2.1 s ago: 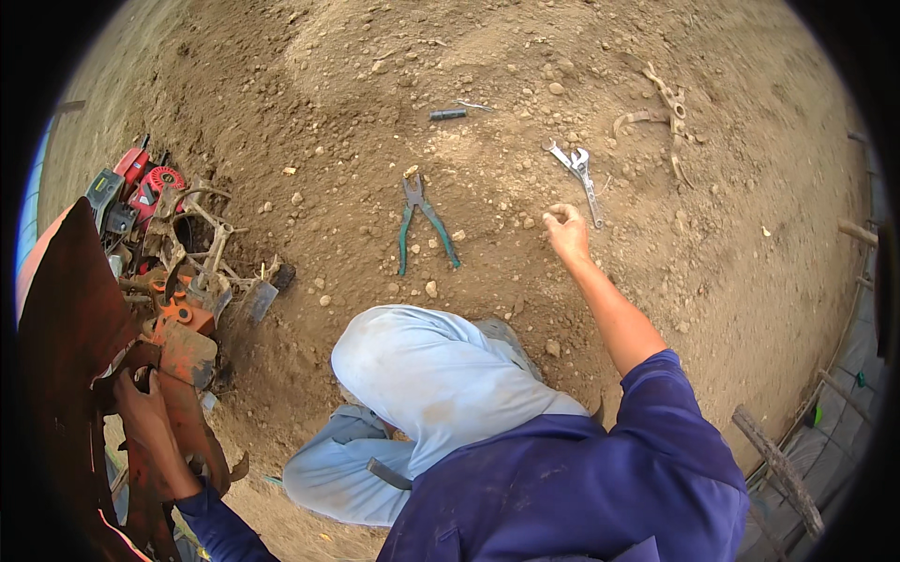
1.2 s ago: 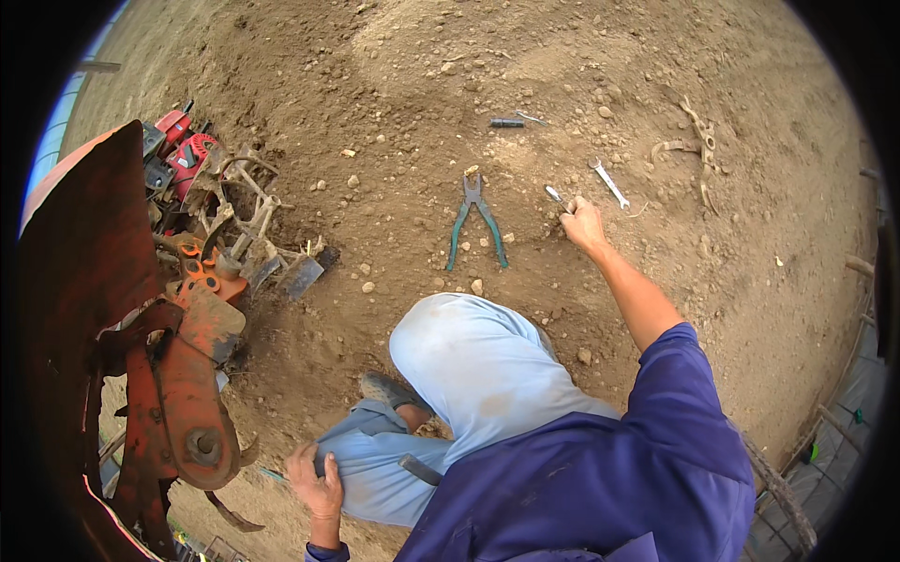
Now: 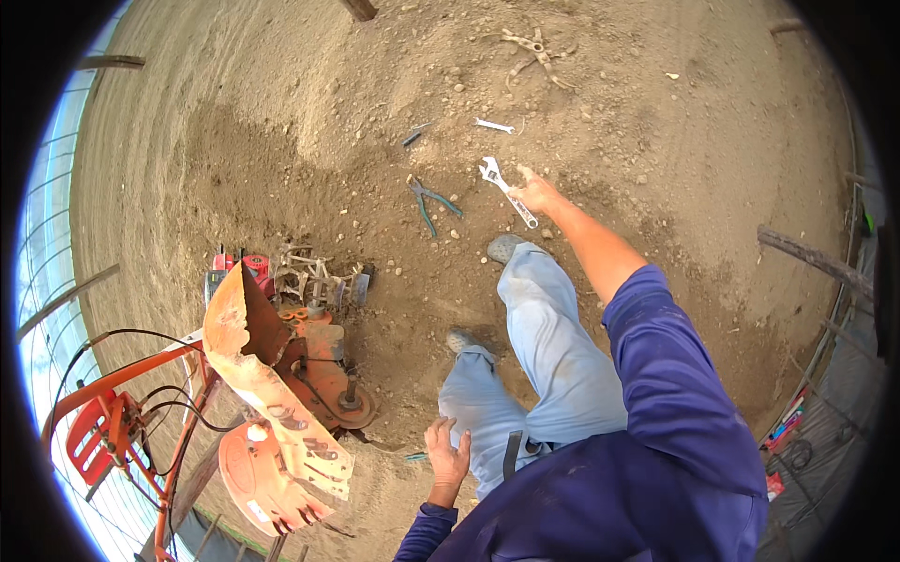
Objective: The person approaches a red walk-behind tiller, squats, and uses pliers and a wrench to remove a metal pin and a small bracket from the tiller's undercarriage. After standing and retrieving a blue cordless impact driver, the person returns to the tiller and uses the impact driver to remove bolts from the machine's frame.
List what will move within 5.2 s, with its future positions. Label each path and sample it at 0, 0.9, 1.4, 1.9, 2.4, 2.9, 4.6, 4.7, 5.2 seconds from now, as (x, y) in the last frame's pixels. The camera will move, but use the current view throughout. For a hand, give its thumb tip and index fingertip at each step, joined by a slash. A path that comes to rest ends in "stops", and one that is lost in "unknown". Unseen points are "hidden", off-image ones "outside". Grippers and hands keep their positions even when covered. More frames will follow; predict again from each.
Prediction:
silver adjustable wrench: (506, 191) (608, 258) hidden hidden hidden hidden hidden hidden hidden
left hand: (465, 435)/(452, 421) (452, 438)/(449, 425) (688, 405)/(687, 388) (743, 410)/(747, 403) (744, 498)/(745, 497) (753, 491)/(754, 487) (688, 554)/(688, 552) (686, 556)/(686, 554) outside
right hand: (512, 186)/(521, 170) (585, 481)/(580, 481) (651, 491)/(647, 486) (649, 497)/(647, 495) (655, 511)/(652, 509) (692, 528)/(690, 525) (669, 558)/(668, 556) (666, 559)/(665, 557) outside

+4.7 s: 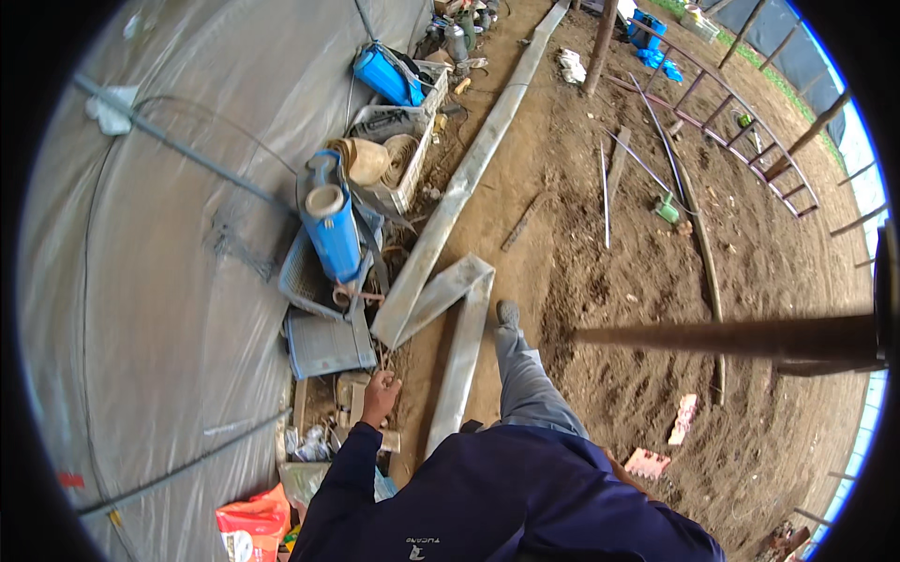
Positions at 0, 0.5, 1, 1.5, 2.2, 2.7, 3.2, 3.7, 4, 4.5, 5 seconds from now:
blue backpack sprayer with black straps: (387, 76) (387, 76) (387, 76) (387, 76) (387, 85) (379, 80) (369, 90) (369, 96) (373, 99) (370, 114) (384, 118)
blue cordless impact driver: hidden hidden hidden hidden (418, 60) (418, 60) (415, 74) (412, 70) (413, 43) (431, 32) (488, 6)
left hand: (398, 389)/(391, 383) (415, 276)/(407, 275) (421, 71)/(415, 73) (385, 60)/(377, 66) (361, 66)/(353, 69) (363, 55)/(352, 52) (358, 49)/(339, 54) (357, 51)/(343, 55) (359, 54)/(348, 53) (362, 61)/(355, 62) (364, 68)/(357, 69)
right hand: (584, 450)/(583, 449) (614, 201)/(612, 204) (587, 161)/(587, 166) (578, 69)/(578, 75) (550, 61)/(552, 65) (492, 52)/(493, 56) (419, 86)/(422, 87) (414, 82)/(419, 86) (416, 58)/(414, 61) (437, 50)/(433, 52) (506, 23)/(501, 31)

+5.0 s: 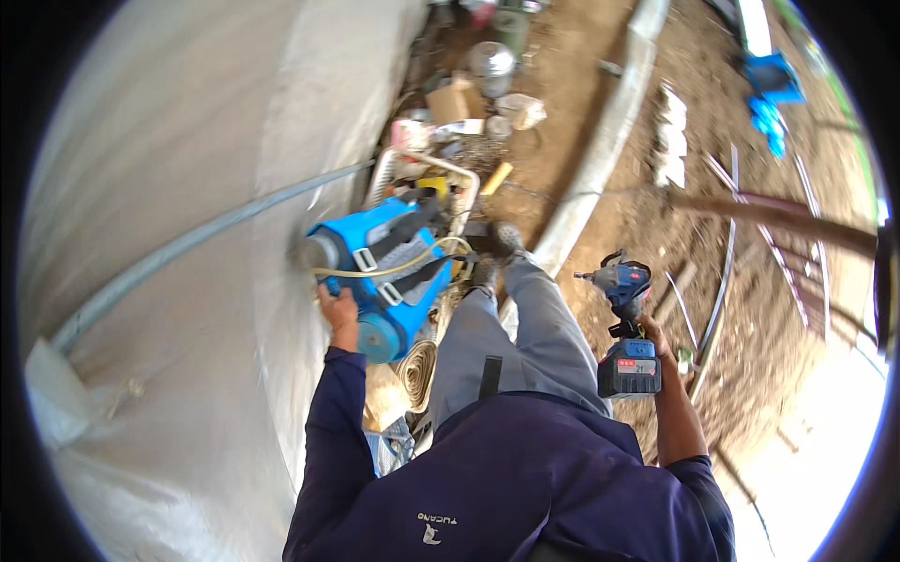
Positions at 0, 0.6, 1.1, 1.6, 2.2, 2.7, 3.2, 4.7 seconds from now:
blue cordless impact driver: (627, 320) (716, 443) (723, 491) (709, 491) (750, 392) (733, 366) (782, 434) (589, 507)
small metal driver bit adapter: (581, 275) (701, 369) (729, 453) (745, 425) hidden hidden hidden hidden
left hand: (337, 288)/(322, 284) (402, 240)/(383, 221) (723, 462)/(729, 449) (740, 432)/(743, 423) unknown
right hand: (635, 317)/(616, 314) (693, 441)/(687, 416) (702, 485)/(700, 457) (699, 471)/(691, 470) (758, 353)/(745, 328) (737, 322)/(721, 299) (769, 384)/(765, 373) (591, 496)/(574, 495)

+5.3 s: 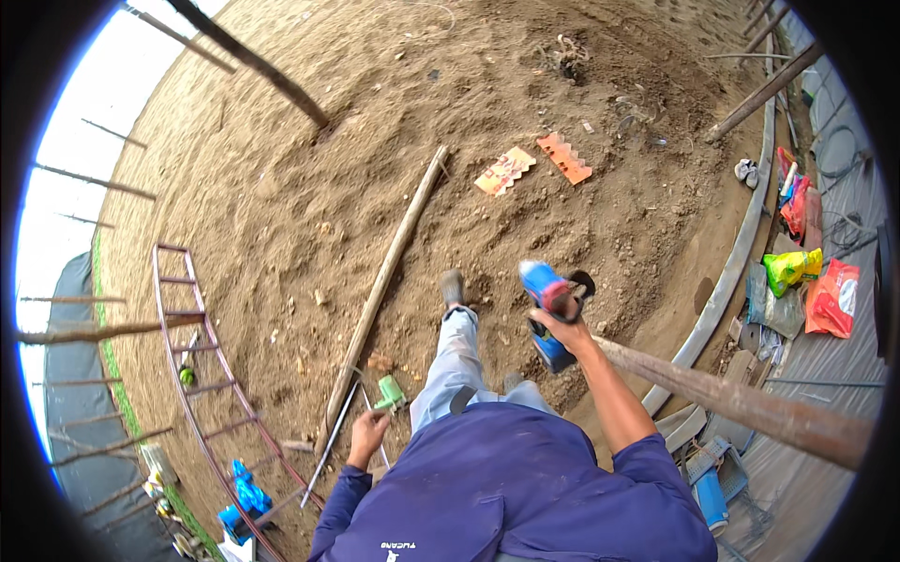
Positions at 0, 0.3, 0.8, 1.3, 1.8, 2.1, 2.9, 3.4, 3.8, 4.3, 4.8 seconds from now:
blue cordless impact driver: (551, 312) (439, 108) (401, 21) (357, 8) outside outside outside outside outside outside outside
left hand: (387, 418)/(384, 416) (421, 148)/(434, 140) (409, 20)/(405, 25) (358, 4)/(355, 6) outside outside outside outside outside outside outside
right hand: (534, 314)/(541, 301) (439, 137)/(446, 102) (398, 28)/(399, 20) outside (538, 15)/(538, 18) outside outside outside outside outside outside

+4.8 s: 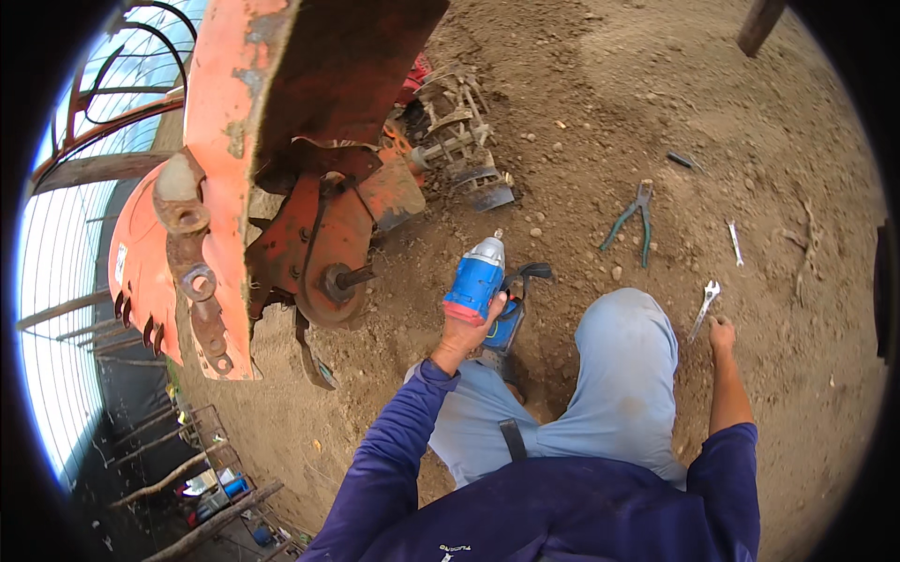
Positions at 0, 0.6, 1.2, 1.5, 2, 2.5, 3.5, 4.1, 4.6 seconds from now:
silver adjustable wrench: (705, 309) (721, 279) (456, 183) (397, 190) (408, 205) (412, 208) (361, 220) (352, 218) (349, 223)
blue cordless impact driver: (482, 292) (460, 303) (456, 318) (442, 320) (426, 306) (429, 280) (408, 273) stops
left hand: (506, 298)/(494, 284) (472, 290)/(456, 275) (465, 310)/(445, 297) (445, 312)/(431, 305) (427, 302)/(413, 289) (427, 270)/(424, 265) (394, 267)/(388, 266) stops
right hand: (711, 316)/(715, 321) (710, 294)/(709, 288) (462, 202)/(451, 192) (409, 202)/(396, 189) (415, 214)/(406, 200) (415, 212)/(400, 208) (372, 225)/(369, 213) (363, 212)/(358, 216) (356, 212)/(356, 216)

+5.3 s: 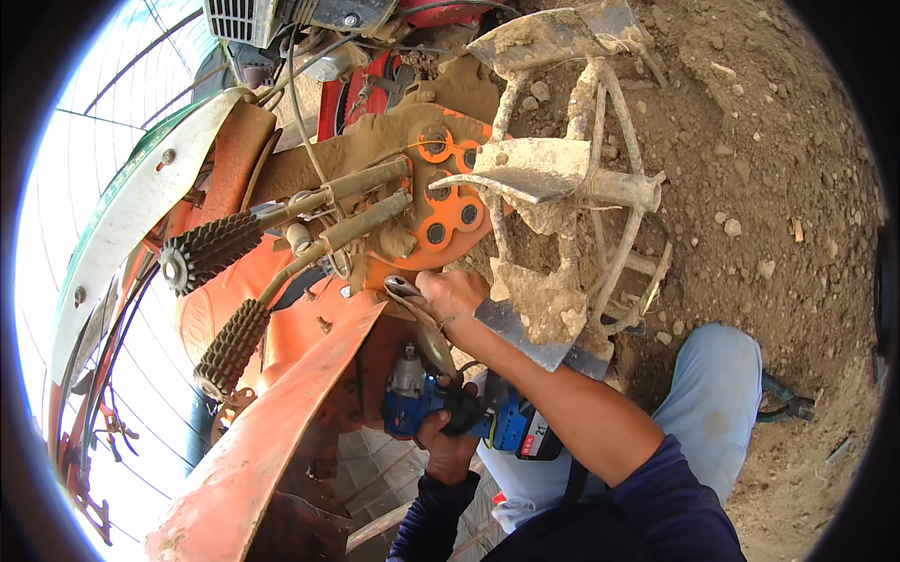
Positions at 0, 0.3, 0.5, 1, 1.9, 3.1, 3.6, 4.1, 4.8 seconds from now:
silver adjustable wrench: (404, 289) (401, 291) (402, 292) (404, 293) (424, 259) (431, 250) (424, 255) stops
blue cordless impact driver: (457, 410) (455, 410) (455, 409) (457, 407) (434, 434) (445, 412) (443, 403) (431, 389) (418, 390)
left hand: (440, 417)/(442, 376) (440, 418)/(442, 378) (441, 418)/(442, 379) (443, 415)/(445, 376) (409, 428)/(406, 398) (398, 397)/(404, 373) (397, 388)/(397, 365) (404, 377)/(404, 353) (398, 381)/(394, 356)
right hand: (405, 293)/(421, 287) (416, 303)/(417, 293) (411, 297)/(422, 294) (419, 298)/(426, 298) (430, 275)/(428, 272) (436, 262)/(436, 259) (431, 272)/(435, 264) stops

